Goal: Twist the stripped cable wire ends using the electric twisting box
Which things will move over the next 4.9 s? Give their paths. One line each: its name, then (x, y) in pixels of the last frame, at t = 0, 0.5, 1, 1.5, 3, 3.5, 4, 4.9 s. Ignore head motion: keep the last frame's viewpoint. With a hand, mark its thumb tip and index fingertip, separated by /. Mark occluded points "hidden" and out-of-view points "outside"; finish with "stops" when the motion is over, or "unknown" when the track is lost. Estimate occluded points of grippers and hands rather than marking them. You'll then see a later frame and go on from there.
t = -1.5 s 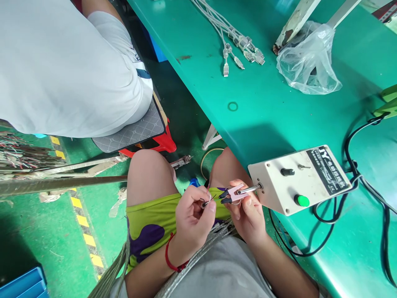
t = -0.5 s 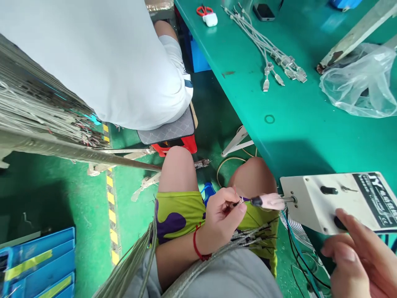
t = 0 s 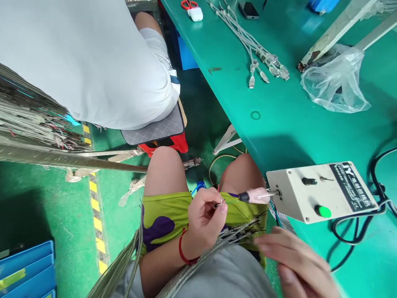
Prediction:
grey cable with stripped wire ends: (216, 205) (218, 203) (220, 201) (222, 199) (222, 201) (222, 201) (218, 218) (243, 246)
left hand: (222, 203)/(221, 206) (227, 201)/(226, 202) (230, 200)/(228, 202) (230, 198)/(228, 200) (231, 201)/(229, 204) (230, 201)/(228, 204) (227, 217)/(227, 219) (244, 243)/(252, 247)
right hand: (272, 256)/(264, 244) (267, 200)/(247, 182) (268, 195)/(246, 188) (263, 197)/(246, 188) unknown

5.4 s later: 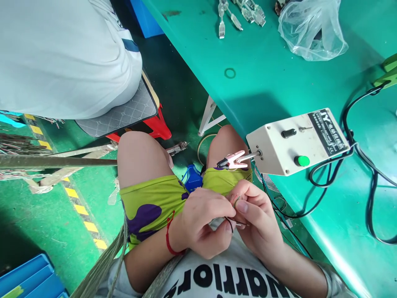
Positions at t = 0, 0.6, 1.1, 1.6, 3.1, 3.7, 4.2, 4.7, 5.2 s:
grey cable with stripped wire ends: (226, 219) (229, 220) (219, 211) (211, 204) (199, 171) (201, 171) (199, 173) (192, 176) (194, 176)
left hand: (233, 222)/(238, 222) (234, 221)/(238, 225) (229, 213)/(230, 218) (224, 206)/(223, 206) (210, 168)/(209, 171) (212, 169)/(211, 169) (206, 173)/(206, 173) (199, 174)/(198, 175) (204, 175)/(205, 174)
right hand: (235, 199)/(235, 206) (233, 197)/(233, 203) (234, 194)/(231, 197) (224, 203)/(224, 201) (245, 153)/(231, 151) (246, 155)/(224, 148) unknown

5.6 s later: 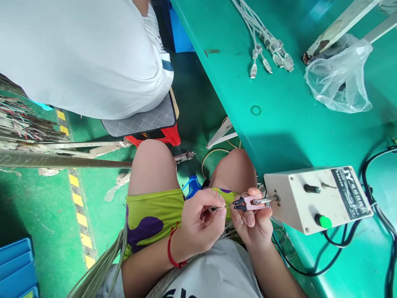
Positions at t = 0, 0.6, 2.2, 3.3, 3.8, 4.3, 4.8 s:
grey cable with stripped wire ends: (213, 209) (217, 208) (206, 210) (228, 244) (219, 238) (214, 210) (218, 201)
left hand: (224, 210)/(224, 209) (228, 207)/(227, 209) (215, 209)/(214, 212) (234, 257)/(240, 254) (227, 237)/(227, 243) (227, 211)/(223, 212) (235, 203)/(227, 207)

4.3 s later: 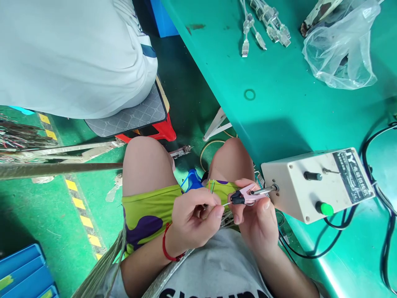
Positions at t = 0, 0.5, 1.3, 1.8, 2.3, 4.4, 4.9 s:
grey cable with stripped wire ends: (210, 207) (214, 198) (211, 205) (202, 204) (207, 207) (209, 205) (209, 225)
left hand: (223, 207)/(219, 208) (231, 199)/(223, 202) (222, 205)/(221, 205) (210, 205)/(211, 205) (218, 208)/(218, 206) (220, 206)/(218, 207) (221, 227)/(221, 224)

